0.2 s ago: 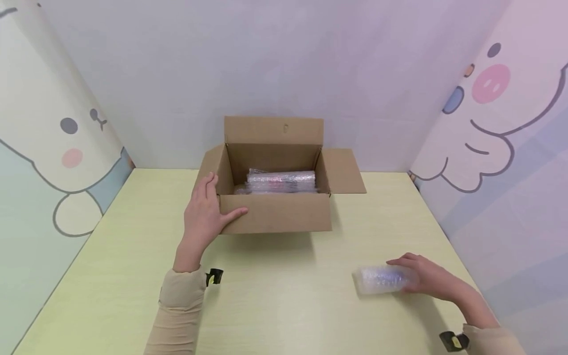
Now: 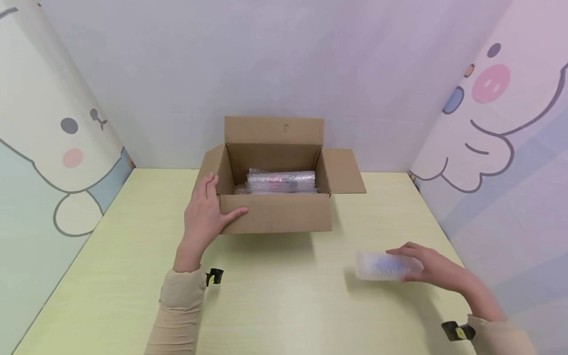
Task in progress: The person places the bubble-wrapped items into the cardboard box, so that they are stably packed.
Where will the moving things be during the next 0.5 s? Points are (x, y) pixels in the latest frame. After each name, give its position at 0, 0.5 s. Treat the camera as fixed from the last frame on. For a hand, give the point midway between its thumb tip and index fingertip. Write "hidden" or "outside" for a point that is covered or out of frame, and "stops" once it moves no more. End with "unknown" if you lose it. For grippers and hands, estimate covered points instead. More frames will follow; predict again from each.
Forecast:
bubble-wrapped white and blue bottle: (398, 267) (370, 209)
right hand: (397, 270) (374, 213)

